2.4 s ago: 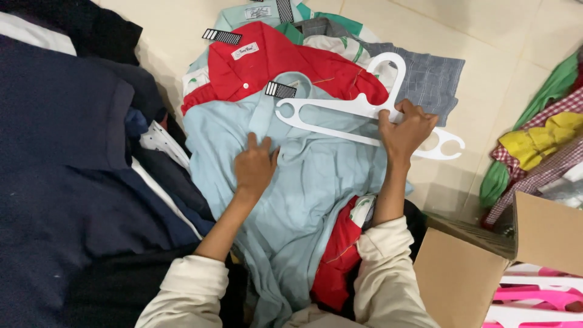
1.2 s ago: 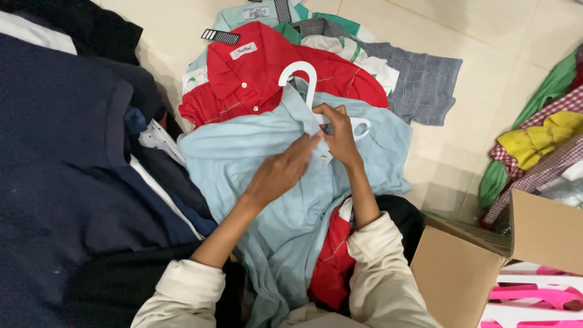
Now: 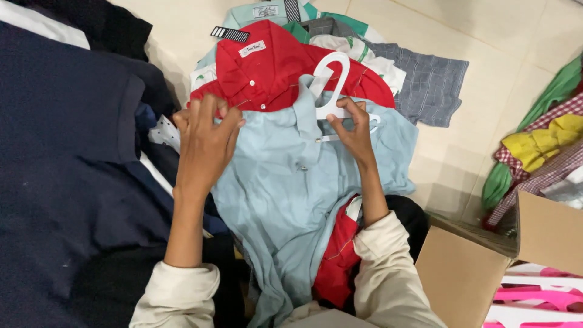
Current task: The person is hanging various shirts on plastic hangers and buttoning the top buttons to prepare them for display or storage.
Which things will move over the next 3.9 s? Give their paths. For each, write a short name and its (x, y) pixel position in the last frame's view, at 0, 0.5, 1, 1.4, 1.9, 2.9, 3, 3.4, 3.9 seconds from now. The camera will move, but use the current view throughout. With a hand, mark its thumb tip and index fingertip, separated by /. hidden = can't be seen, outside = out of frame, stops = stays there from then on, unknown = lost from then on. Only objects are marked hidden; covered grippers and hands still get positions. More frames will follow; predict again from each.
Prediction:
white plastic hanger: (323, 113) (313, 118) (291, 90) (290, 92) (288, 93) (285, 106) (284, 105) (284, 106) (301, 112)
left hand: (244, 115)/(235, 123) (276, 127)/(263, 127) (247, 110)/(240, 113) (244, 110)/(237, 116) (243, 110)/(236, 117) (246, 121)/(233, 124) (243, 122)/(231, 125) (241, 128)/(230, 125) (257, 126)/(249, 124)
right hand: (326, 116)/(334, 110) (312, 119)/(321, 112) (304, 137)/(297, 132) (307, 129)/(325, 135) (308, 129)/(313, 136) (368, 117)/(355, 99) (371, 117)/(359, 98) (386, 115)/(373, 107) (335, 125)/(345, 117)

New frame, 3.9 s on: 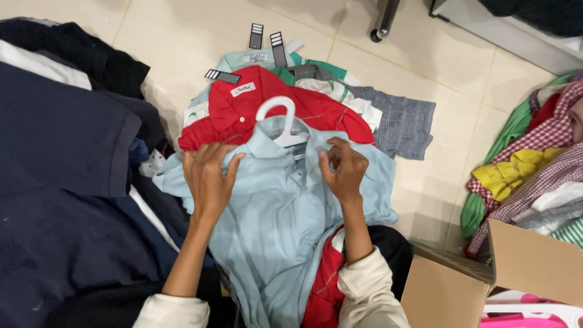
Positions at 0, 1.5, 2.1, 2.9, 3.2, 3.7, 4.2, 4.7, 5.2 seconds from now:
white plastic hanger: (286, 139) (292, 158) (294, 153) (273, 119) stops
light blue polo shirt: (278, 210) (283, 221) (277, 220) (276, 192) (275, 193) stops
left hand: (245, 153)/(237, 151) (246, 162)/(247, 161) (232, 157)/(232, 147) (263, 169)/(267, 156) (266, 175)/(272, 165) (266, 171)/(266, 158) (266, 163)/(265, 166) (268, 164)/(266, 162) (274, 165)/(269, 164)
right hand: (319, 151)/(328, 144) (348, 141)/(344, 138) (371, 148)/(366, 162) (272, 161)/(288, 170) (271, 158)/(286, 164) (275, 170)/(284, 167) (274, 170)/(280, 169) (272, 169)/(278, 169) (273, 166)/(275, 165)

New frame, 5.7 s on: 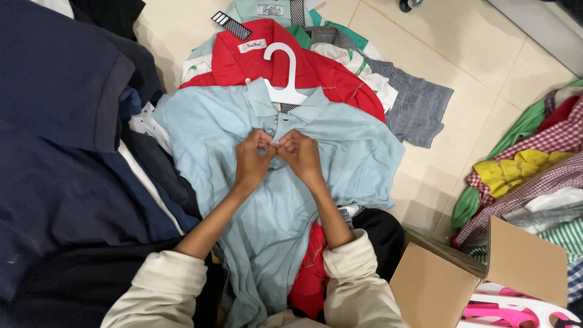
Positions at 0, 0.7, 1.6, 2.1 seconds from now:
left hand: (274, 147)/(271, 144) (274, 147)/(267, 134) (270, 135)/(273, 118) (269, 132)/(268, 138)
right hand: (280, 151)/(281, 146) (284, 143)/(282, 141) (285, 135)/(282, 134) (288, 134)/(283, 131)

